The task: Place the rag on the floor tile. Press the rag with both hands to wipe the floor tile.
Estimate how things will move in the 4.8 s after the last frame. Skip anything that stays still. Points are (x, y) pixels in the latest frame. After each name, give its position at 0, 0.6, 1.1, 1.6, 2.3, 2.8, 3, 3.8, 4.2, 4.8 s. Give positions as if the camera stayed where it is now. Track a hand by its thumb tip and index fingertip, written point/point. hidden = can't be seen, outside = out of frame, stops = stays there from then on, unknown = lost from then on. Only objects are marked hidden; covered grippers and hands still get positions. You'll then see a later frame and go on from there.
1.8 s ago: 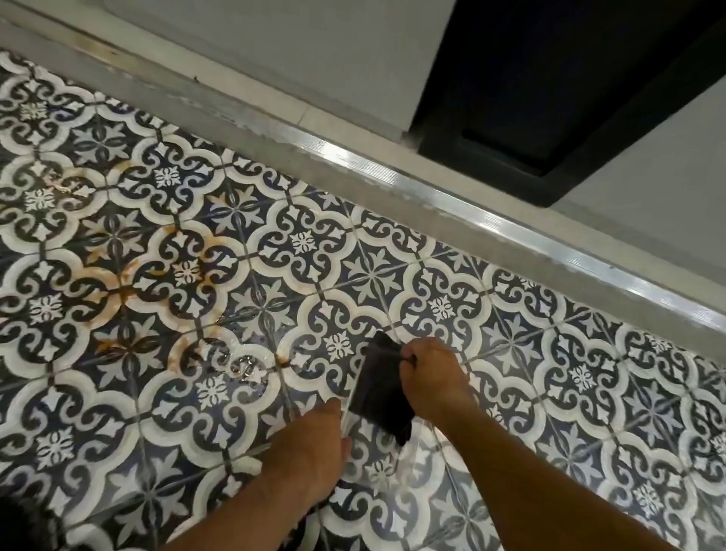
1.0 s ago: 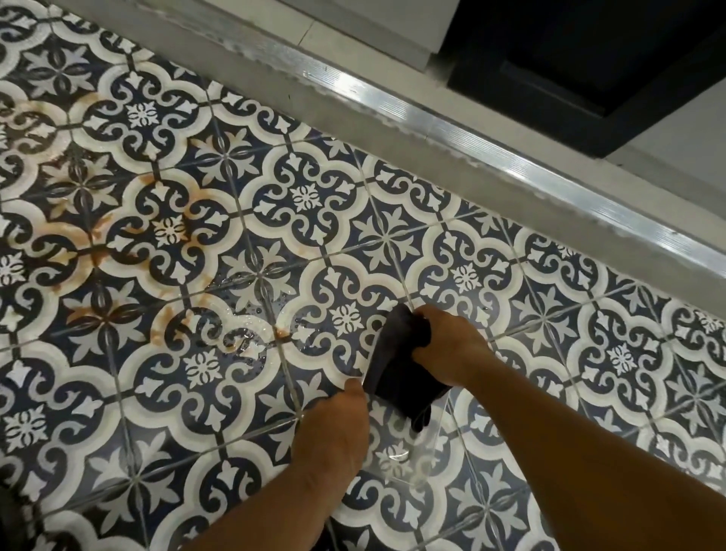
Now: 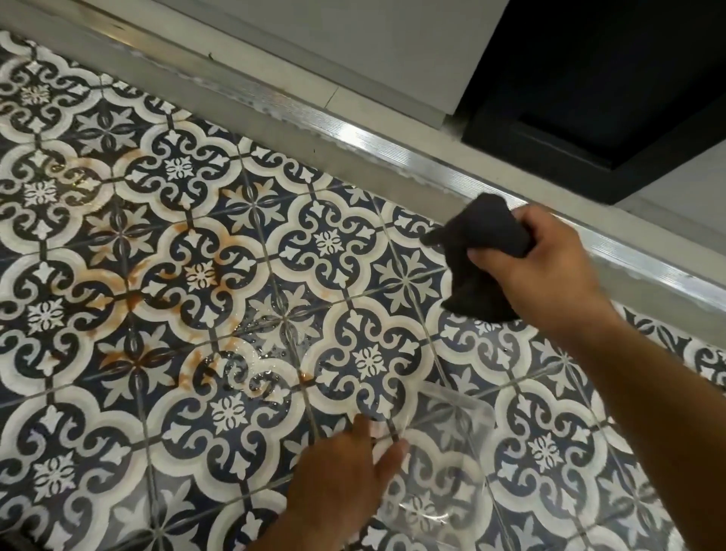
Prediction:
dark rag: (482, 257) (407, 293) (392, 313) (374, 297) (369, 311) (346, 307) (365, 248) (323, 251) (340, 230) (343, 312)
left hand: (408, 444)/(373, 425) (289, 351)/(276, 338) (296, 327)/(280, 283) (294, 343)/(287, 274) stops
right hand: (471, 248)/(486, 225) (378, 329)/(390, 292) (359, 346)/(362, 299) (341, 312)/(354, 274) (349, 333)/(348, 293) (319, 336)/(318, 296) (340, 265)/(344, 233) (298, 269)/(300, 237) (311, 240)/(320, 212) (311, 329)/(320, 292)

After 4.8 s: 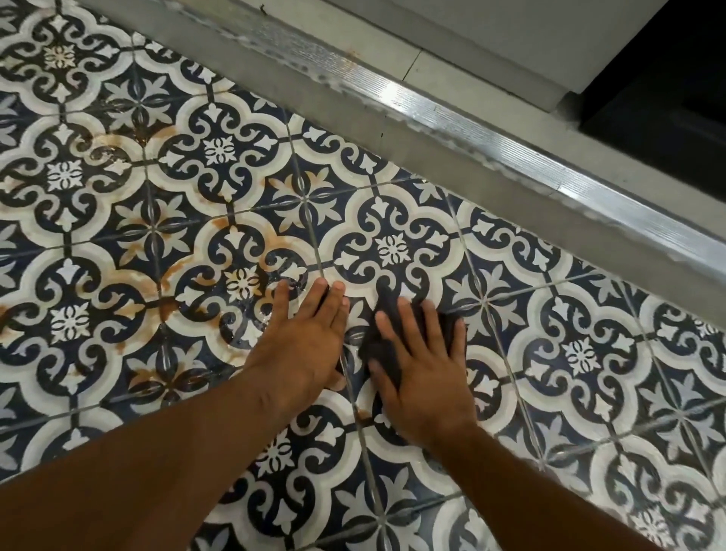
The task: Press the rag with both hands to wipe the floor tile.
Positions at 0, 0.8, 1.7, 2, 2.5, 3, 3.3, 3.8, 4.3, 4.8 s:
dark rag: (411, 339) (440, 397) (395, 426) (390, 454) (380, 425) (379, 393) (356, 390) (342, 377) (354, 359) (318, 410)
left hand: (348, 369)/(343, 285) (347, 385)/(340, 302) (298, 473)/(316, 355) (295, 473)/(315, 353) (294, 474)/(315, 354) (298, 474)/(298, 351) (303, 475)/(266, 351) (306, 473)/(252, 361) (307, 470)/(256, 357) (231, 507)/(196, 415)
right hand: (372, 357)/(381, 311) (403, 398)/(435, 356) (353, 454)/(367, 393) (337, 484)/(362, 421) (330, 445)/(360, 391) (330, 407)/(359, 357) (317, 419)/(332, 360) (303, 404)/(314, 348) (317, 385)/(328, 331) (273, 450)/(289, 389)

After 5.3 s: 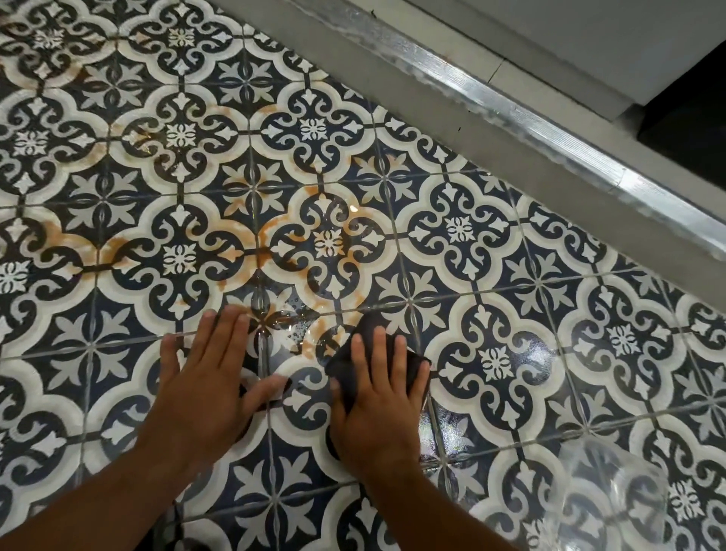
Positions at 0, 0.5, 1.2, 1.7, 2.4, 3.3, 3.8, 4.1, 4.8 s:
dark rag: (374, 361) (358, 392) (273, 370) (256, 386) (201, 325) (191, 304) (217, 316) (283, 308) (310, 325)
left hand: (282, 373)/(240, 314) (327, 364)/(302, 313) (321, 399)/(303, 349) (295, 409)/(276, 362) (240, 325)/(203, 298) (226, 310)/(196, 277) (253, 330)/(237, 290) (321, 322)/(299, 284) (337, 350)/(334, 305)
right hand: (332, 380)/(356, 338) (344, 409)/(380, 337) (412, 308)/(427, 275) (417, 308)/(428, 275) (415, 301)/(430, 273) stops

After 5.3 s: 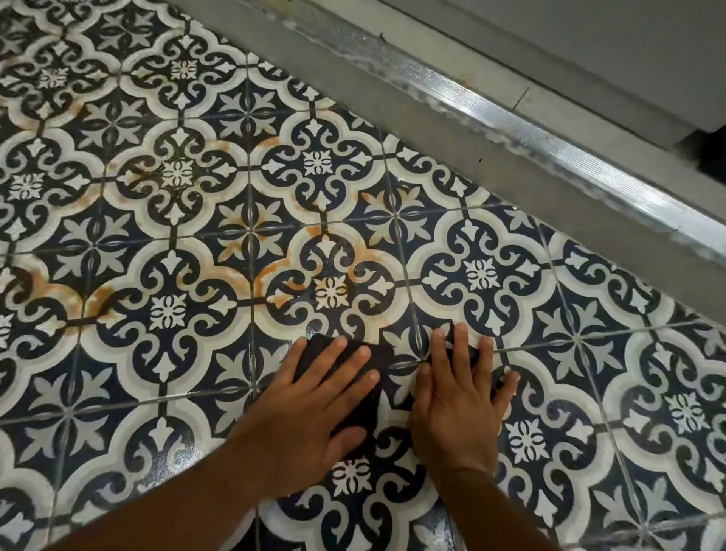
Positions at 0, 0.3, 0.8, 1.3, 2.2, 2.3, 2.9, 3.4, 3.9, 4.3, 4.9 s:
dark rag: (340, 384) (351, 338) (358, 324) (319, 365) (365, 334) (359, 341) (365, 363) (380, 293) (385, 246) (402, 244) (387, 221)
left hand: (360, 431)/(369, 374) (387, 366)/(384, 316) (389, 355)/(390, 310) (324, 417)/(347, 368) (372, 348)/(375, 299) (296, 349)/(299, 300) (229, 312)/(189, 205) (211, 280)/(186, 225) (203, 281)/(188, 227) (207, 285)/(193, 229) (201, 281)/(195, 231)
right hand: (429, 366)/(444, 326) (428, 366)/(442, 326) (428, 363)/(441, 326) (426, 367)/(440, 330) (426, 364)/(438, 328) (437, 357)/(443, 326) (335, 360)/(391, 311) (365, 280)/(397, 247) (366, 231)/(390, 201) (380, 231)/(404, 204) (370, 202)/(397, 178)

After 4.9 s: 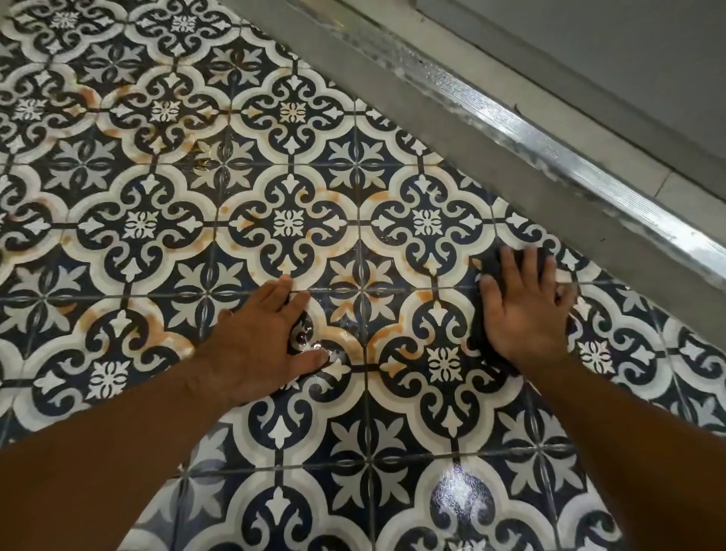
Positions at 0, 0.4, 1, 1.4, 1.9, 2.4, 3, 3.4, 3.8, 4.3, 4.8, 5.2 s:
dark rag: (514, 301) (505, 284) (461, 249) (445, 243) (410, 242) (440, 287) (467, 337) (432, 364) (395, 364) (386, 379) (384, 372) (367, 394)
left hand: (332, 353)/(306, 285) (330, 350)/(307, 286) (327, 348)/(306, 285) (327, 348)/(307, 283) (324, 348)/(306, 282) (325, 347)/(306, 284) (326, 346)/(307, 285) (321, 343)/(307, 284) (307, 333)/(306, 283) (307, 328)/(305, 282) (416, 366)/(398, 329) (414, 417)/(395, 361)
right hand: (489, 274)/(509, 246) (480, 255)/(493, 226) (434, 224)/(444, 194) (414, 227)/(414, 193) (382, 242)/(374, 208) (414, 284)/(405, 245) (443, 323)/(443, 281) (401, 363)/(405, 320) (367, 331)/(395, 294) (456, 331)/(463, 299) (452, 344)/(454, 311) (453, 344)/(455, 311)

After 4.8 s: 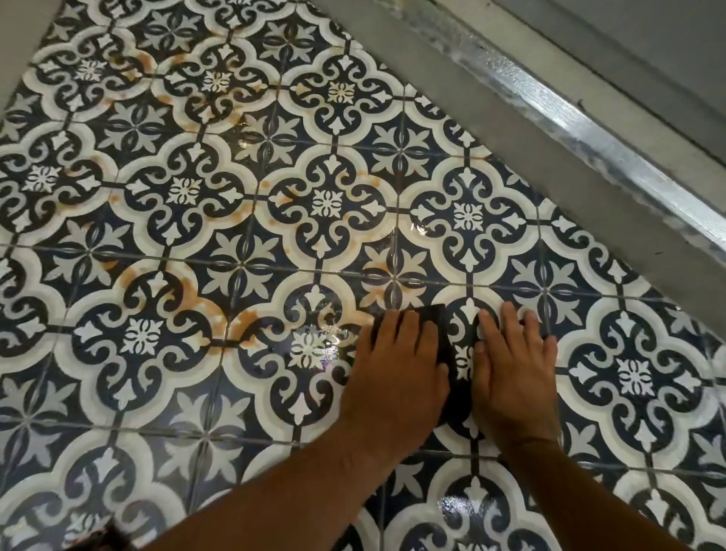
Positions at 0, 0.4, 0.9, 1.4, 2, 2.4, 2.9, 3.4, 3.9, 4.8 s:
dark rag: (408, 364) (388, 384) (337, 392) (333, 386) (246, 385) (226, 373) (204, 334) (214, 313) (236, 300) (329, 318)
left hand: (445, 361)/(428, 321) (435, 413)/(421, 354) (383, 430)/(382, 373) (375, 417)/(375, 364) (276, 423)/(282, 367) (258, 404)/(264, 351) (223, 371)/(237, 322) (232, 344)/(243, 298) (266, 326)/(264, 281) (365, 342)/(366, 296)
right hand: (483, 344)/(487, 311) (484, 344)/(488, 311) (483, 343)/(487, 311) (480, 341)/(486, 312) (473, 340)/(485, 310) (434, 315)/(466, 296) (437, 318)/(464, 297) (435, 315)/(463, 291) stops

